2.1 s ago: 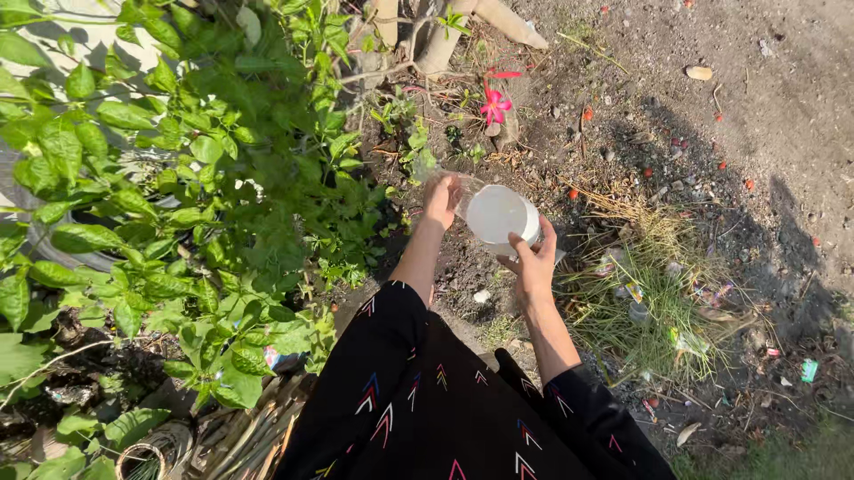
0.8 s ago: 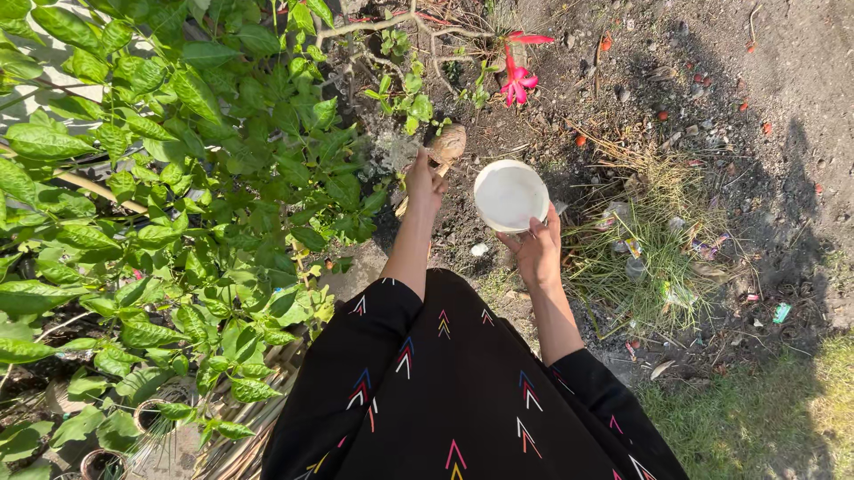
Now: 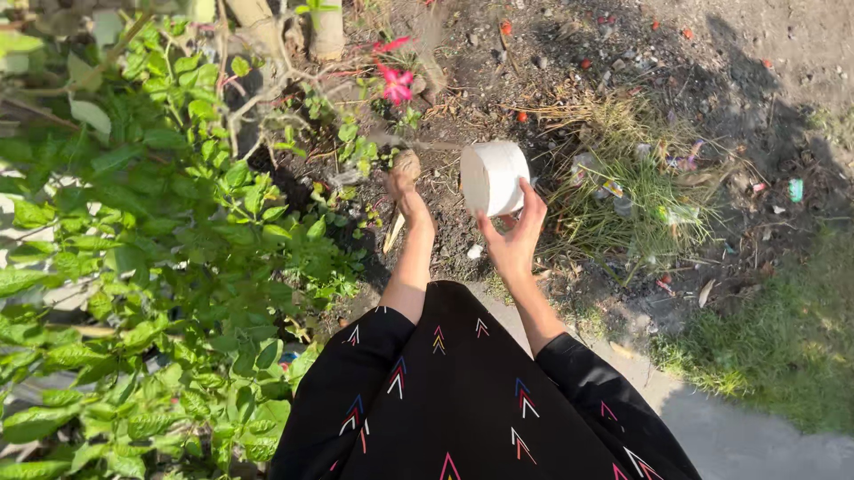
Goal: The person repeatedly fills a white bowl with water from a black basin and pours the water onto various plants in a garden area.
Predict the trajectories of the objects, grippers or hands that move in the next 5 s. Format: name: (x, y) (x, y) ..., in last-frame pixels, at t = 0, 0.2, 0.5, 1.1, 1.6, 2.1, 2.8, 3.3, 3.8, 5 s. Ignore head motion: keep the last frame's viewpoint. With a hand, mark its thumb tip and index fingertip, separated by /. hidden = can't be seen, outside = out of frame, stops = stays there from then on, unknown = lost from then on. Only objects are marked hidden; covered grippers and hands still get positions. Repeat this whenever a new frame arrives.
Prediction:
white plastic bowl: (495, 179) (575, 247) (653, 392) outside outside outside outside outside outside outside
left hand: (399, 166)/(382, 167) (512, 204)/(496, 199) (645, 361)/(637, 348) outside outside outside outside outside outside outside
right hand: (480, 216)/(524, 181) (590, 280)/(612, 257) (665, 431)/(677, 415) outside outside outside outside outside outside outside

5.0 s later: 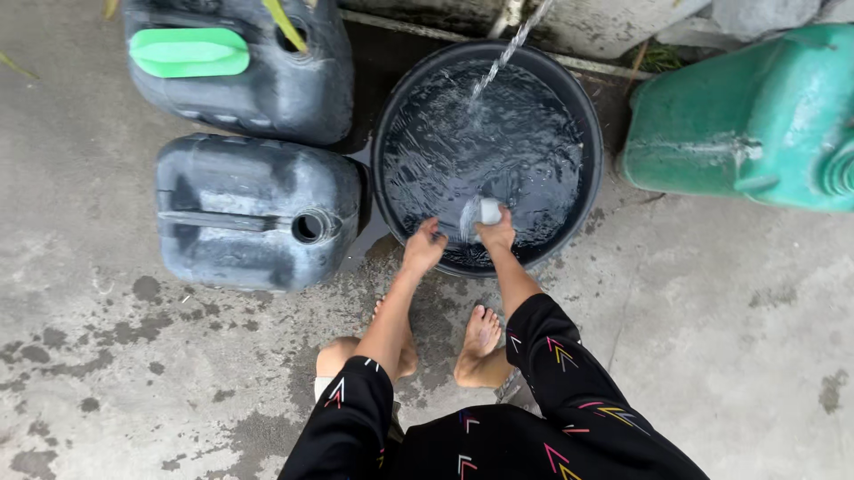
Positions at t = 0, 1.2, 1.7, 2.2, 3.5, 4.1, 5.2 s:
white plastic bowl: (480, 216) outside outside outside outside outside outside
left hand: (444, 236)/(432, 220) outside outside outside outside outside outside
right hand: (473, 223)/(503, 202) outside outside outside outside outside outside

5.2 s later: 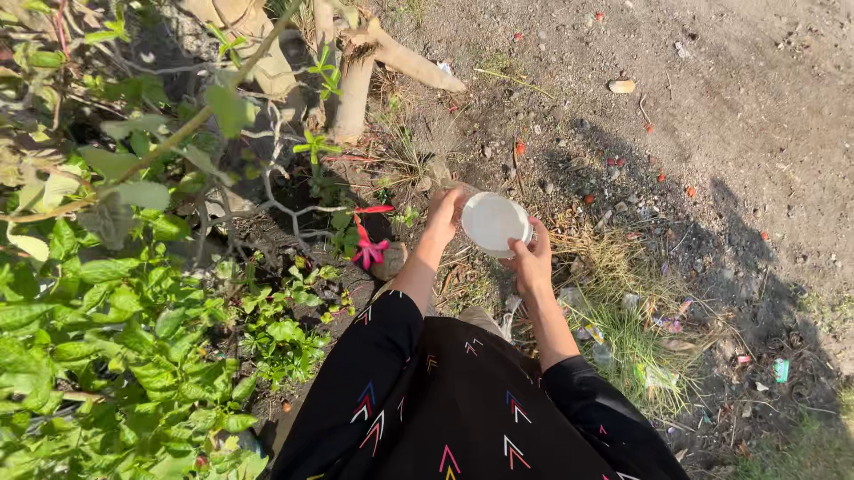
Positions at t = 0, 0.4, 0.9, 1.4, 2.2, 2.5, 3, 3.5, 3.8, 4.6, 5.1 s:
white plastic bowl: (495, 224) (493, 133) (444, 77) (435, 106) (480, 84) (470, 55) (415, 151) (354, 376) outside outside outside
left hand: (457, 187)/(459, 186) (443, 130)/(438, 132) (395, 93)/(403, 100) (387, 170)/(394, 183) (404, 125)/(410, 133) (425, 86)/(445, 90) (382, 162)/(387, 166) (350, 399)/(344, 397) outside outside outside
right hand: (512, 242)/(530, 218) (519, 145)/(523, 123) (460, 77)/(469, 54) (455, 101)/(461, 76) (489, 85)/(509, 69) (470, 95)/(481, 45) (426, 138)/(424, 122) (354, 361)/(337, 353) outside outside outside

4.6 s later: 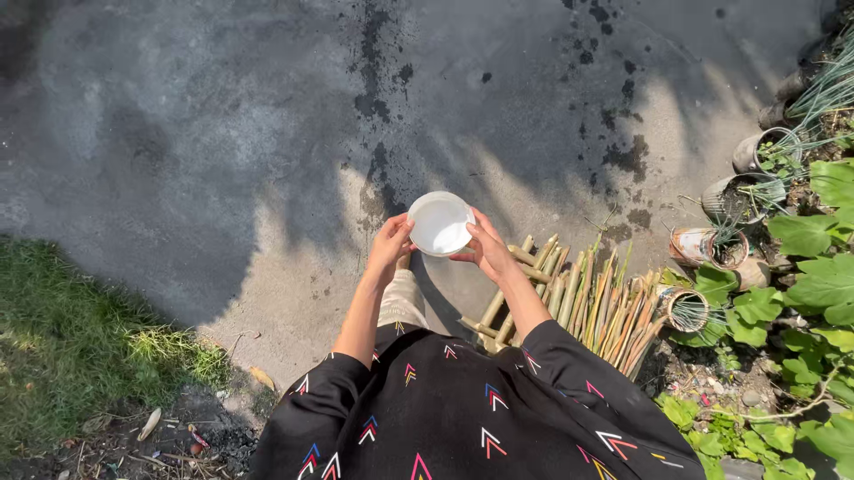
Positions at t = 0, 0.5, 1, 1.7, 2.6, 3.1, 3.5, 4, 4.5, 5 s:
white plastic bowl: (442, 223) outside outside outside outside outside outside outside outside outside
left hand: (409, 222)/(412, 216) outside outside outside outside outside outside outside outside outside
right hand: (470, 225)/(468, 207) outside outside outside outside outside outside outside outside outside

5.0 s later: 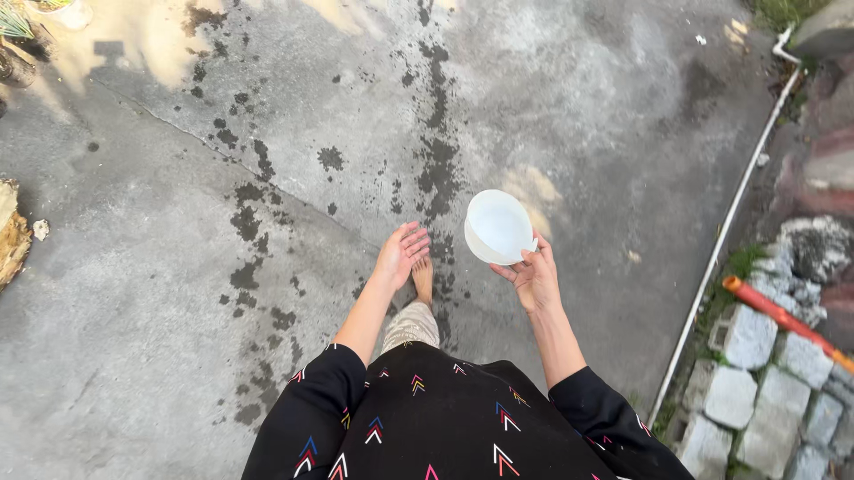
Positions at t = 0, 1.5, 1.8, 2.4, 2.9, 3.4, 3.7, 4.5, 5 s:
white plastic bowl: (499, 227) outside outside outside outside outside outside outside outside
left hand: (403, 227)/(417, 225) outside outside outside outside outside outside outside outside
right hand: (525, 251)/(531, 229) outside outside outside outside outside outside outside outside

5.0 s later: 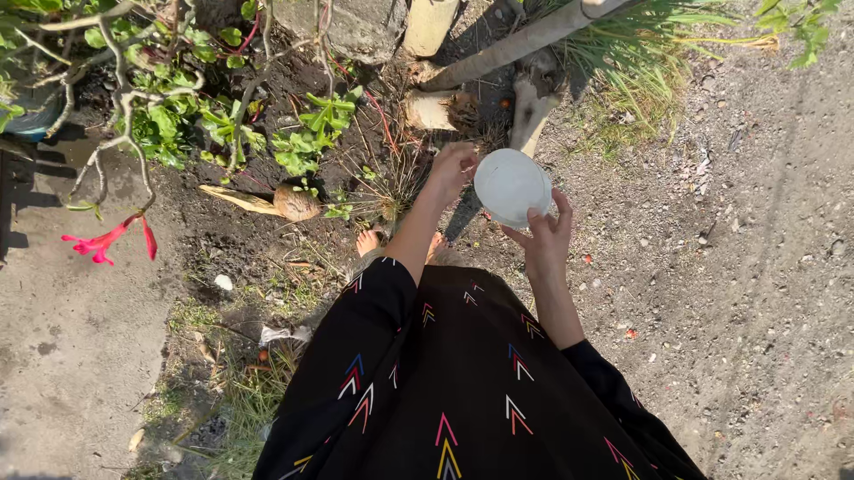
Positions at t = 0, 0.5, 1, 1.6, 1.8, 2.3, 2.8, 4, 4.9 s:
white plastic bowl: (512, 188) (436, 160) (437, 158) (428, 154) (427, 164) (245, 253) (16, 364) outside outside
left hand: (469, 149)/(470, 146) (388, 147)/(393, 144) (371, 158)/(378, 155) (355, 150)/(371, 141) (350, 173)/(349, 172) (231, 258)/(251, 241) (16, 390)/(42, 370) outside outside
right hand: (531, 212)/(557, 191) (432, 180)/(466, 145) (460, 172)/(478, 154) (419, 196)/(440, 154) (422, 201)/(440, 162) (263, 246)/(256, 222) outside outside outside

